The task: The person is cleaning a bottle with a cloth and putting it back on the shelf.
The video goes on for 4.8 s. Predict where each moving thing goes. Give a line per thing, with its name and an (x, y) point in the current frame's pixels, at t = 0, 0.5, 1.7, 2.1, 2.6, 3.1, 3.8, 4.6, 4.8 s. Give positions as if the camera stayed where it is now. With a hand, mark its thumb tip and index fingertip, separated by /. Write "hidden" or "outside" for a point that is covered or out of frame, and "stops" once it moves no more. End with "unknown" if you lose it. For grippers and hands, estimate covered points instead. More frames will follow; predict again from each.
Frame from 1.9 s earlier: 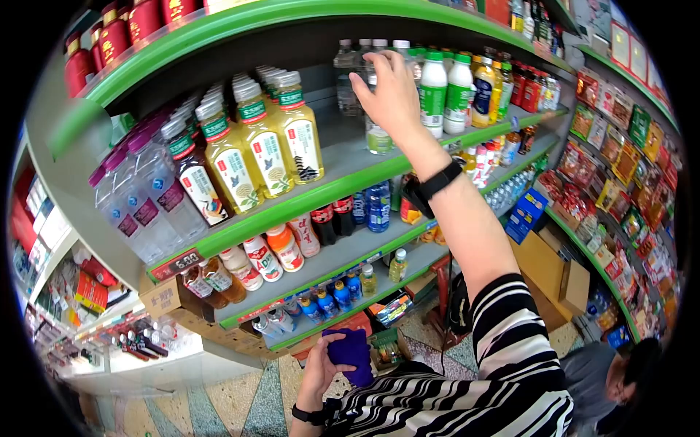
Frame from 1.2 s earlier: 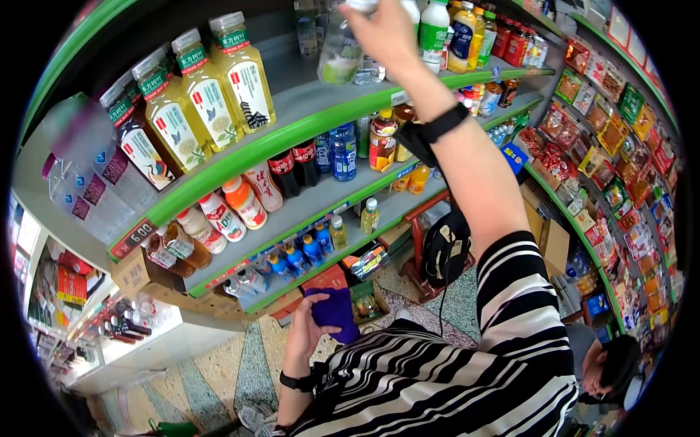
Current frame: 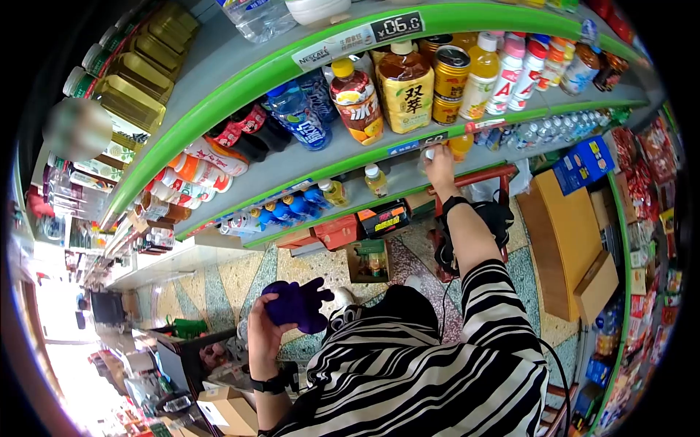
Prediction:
purple cloth: (299, 305) (318, 288) (378, 274) (373, 280) (349, 278) (323, 290) (301, 312) (285, 323) (275, 326)
dark red tea bottle: hidden hidden (374, 153) (374, 153) (374, 153) hidden hidden (391, 275) (342, 326)
left hand: (257, 301)/(276, 297) (279, 287)/(297, 282) (365, 272)/(368, 276) (368, 288)/(370, 287) (346, 287)/(349, 286) (333, 287)/(338, 287) (294, 299)/(301, 296) (282, 310)/(289, 303) (287, 322)/(284, 307)
right hand: (425, 155)/(431, 148) (433, 160)/(440, 149) (416, 204)/(421, 197) (412, 188)/(417, 180) (370, 150)/(373, 132) (403, 143)/(409, 134) (396, 143)/(403, 145) (395, 237)/(407, 225) (342, 286)/(356, 275)

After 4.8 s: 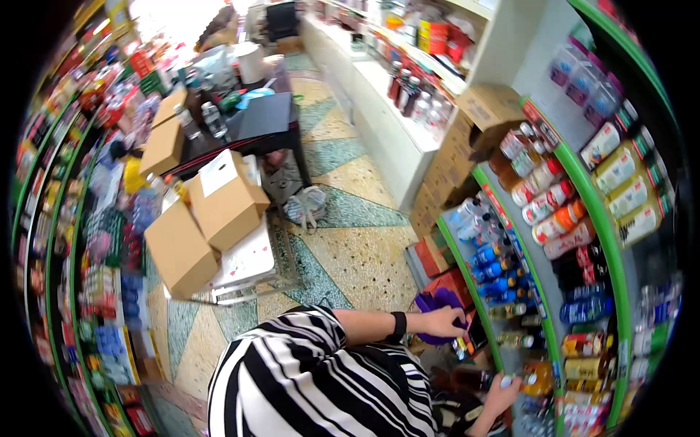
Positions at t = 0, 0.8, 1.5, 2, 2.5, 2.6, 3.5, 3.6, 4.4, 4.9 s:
purple cloth: (440, 314) (439, 285) (463, 315) (473, 393) (504, 425) (518, 420) (551, 425) (546, 425) (546, 416) (543, 436)
dark red tea bottle: (470, 381) (469, 313) (482, 331) (503, 373) (521, 381) (527, 390) (510, 427) (508, 419) (509, 404) (524, 420)
left hand: (463, 335)/(462, 321) (429, 334)/(442, 305) (451, 348)/(465, 334) (475, 388)/(485, 370) (493, 403)/(509, 374) (491, 411)/(513, 379) (489, 418)/(483, 421) (488, 415)/(488, 407) (482, 417)/(510, 377) (508, 402)/(495, 422)
right hand: (502, 373)/(509, 378) (519, 284)/(522, 303) (446, 358)/(440, 350) (463, 390)/(469, 380) (514, 436)/(518, 412) (497, 424)/(513, 407) (565, 428)/(577, 403) (560, 421)/(570, 397) (534, 408)/(556, 396) (567, 423)/(571, 402)

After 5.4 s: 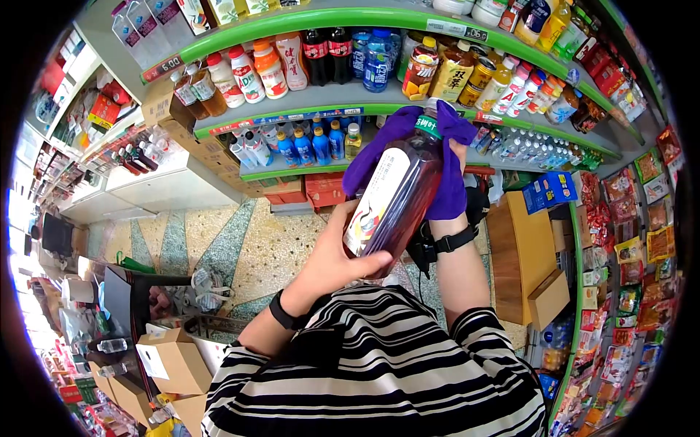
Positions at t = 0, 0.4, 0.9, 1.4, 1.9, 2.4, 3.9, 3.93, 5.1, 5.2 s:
purple cloth: (443, 164) (440, 176) (421, 178) (449, 180) (421, 179) (443, 187) (411, 183) (411, 185) (415, 207) (413, 212)
dark red tea bottle: (396, 193) (396, 183) (372, 190) (388, 200) (380, 211) (392, 210) (371, 210) (372, 208) (381, 166) (378, 167)
left hand: (389, 253)/(364, 203) (390, 249)/(357, 186) (362, 248)/(344, 185) (330, 216)/(352, 204) (384, 242)/(368, 202) (351, 210)/(379, 215) (372, 235)/(359, 194) (370, 233)/(360, 195) (360, 160)/(383, 161) (357, 159)/(381, 158)
right hand: (454, 134)/(428, 112) (451, 145)/(404, 121) (406, 162)/(406, 137) (448, 158)/(422, 130) (408, 160)/(403, 135) (440, 162)/(405, 146) (401, 152)/(391, 145) (402, 156)/(389, 148) (389, 235)/(402, 179) (394, 238)/(406, 181)

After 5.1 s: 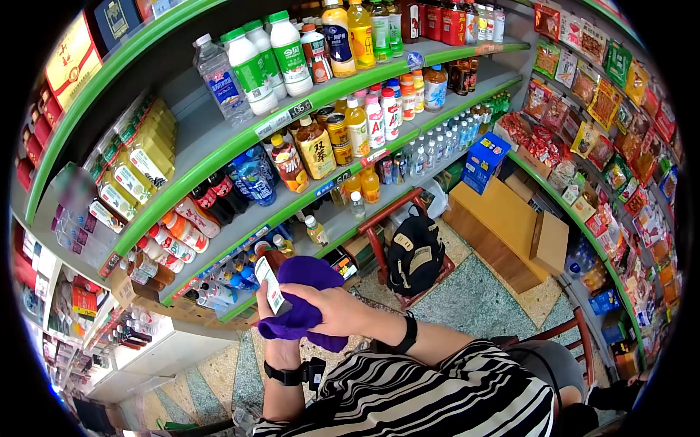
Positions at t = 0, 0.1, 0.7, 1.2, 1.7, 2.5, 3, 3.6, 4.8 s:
purple cloth: (307, 300) (309, 304) (320, 312) (308, 321) (313, 308) (347, 271) (393, 230) (378, 260) (303, 301)
dark red tea bottle: (272, 282) (271, 284) (266, 295) (266, 290) (274, 295) (321, 298) (351, 274) (338, 264) (256, 233)
left hand: (262, 283)/(281, 273) (259, 284)/(278, 271) (255, 299)/(267, 286) (269, 321)/(248, 301) (292, 326)/(257, 300) (333, 329)/(313, 295) (357, 310)/(329, 284) (342, 298)/(343, 280) (284, 300)/(278, 276)
right hand: (301, 331)/(284, 287) (308, 329)/(288, 287) (310, 325)/(312, 285) (289, 321)/(287, 273) (289, 296)/(291, 275) (328, 247)/(327, 228) (397, 193)/(388, 196) (363, 240)/(345, 251) (262, 221)/(231, 215)

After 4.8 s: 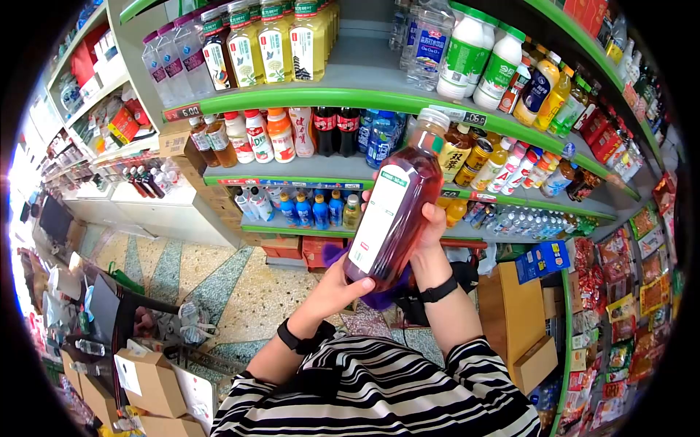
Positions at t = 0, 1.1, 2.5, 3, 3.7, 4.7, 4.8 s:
purple cloth: (383, 291) (295, 242) (272, 251) (266, 255) (263, 264) (264, 287) (265, 289)
dark red tea bottle: (396, 204) (345, 95) (359, 17) (354, 13) (353, 8) outside outside
left hand: (372, 281)/(370, 250) (282, 219)/(301, 222) (244, 236)/(262, 242) (235, 244)/(253, 249) (235, 256)/(251, 259) (252, 272)/(260, 275) (255, 276)/(263, 278)
right hand: (429, 207)/(384, 170) (338, 92)/(374, 69) (344, 15)/(375, 8) (342, 14)/(358, 15) (341, 15)/(353, 20) (406, 145)/(411, 146) (411, 123)/(416, 124)

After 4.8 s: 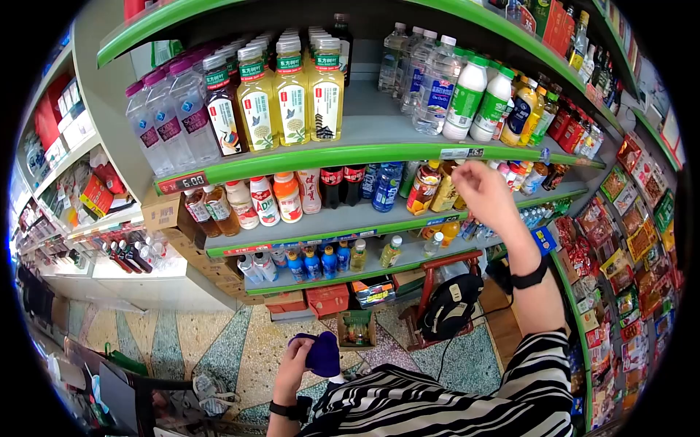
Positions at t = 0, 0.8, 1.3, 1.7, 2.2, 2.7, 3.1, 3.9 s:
purple cloth: (320, 354) (295, 358) (296, 337) (292, 341) (296, 347) (293, 351) (290, 357) (318, 374)
clear water bottle with blue label: (393, 59) (393, 59) (392, 68) (391, 66) (391, 66) (379, 60) (373, 76) (473, 187)
left hand: (307, 345)/(313, 344) (292, 362)/(281, 352) (277, 336)/(282, 336) (290, 345)/(275, 339) (276, 346)/(281, 346) (273, 350)/(278, 349) (272, 355)/(277, 354) (309, 367)/(312, 368)
right hand: (458, 180)/(459, 179) (378, 31)/(380, 23) (388, 36)/(388, 26) (392, 44)/(390, 23) (388, 41)/(393, 28) (376, 22)/(382, 20) (375, 29)/(384, 24) (530, 134)/(533, 142)

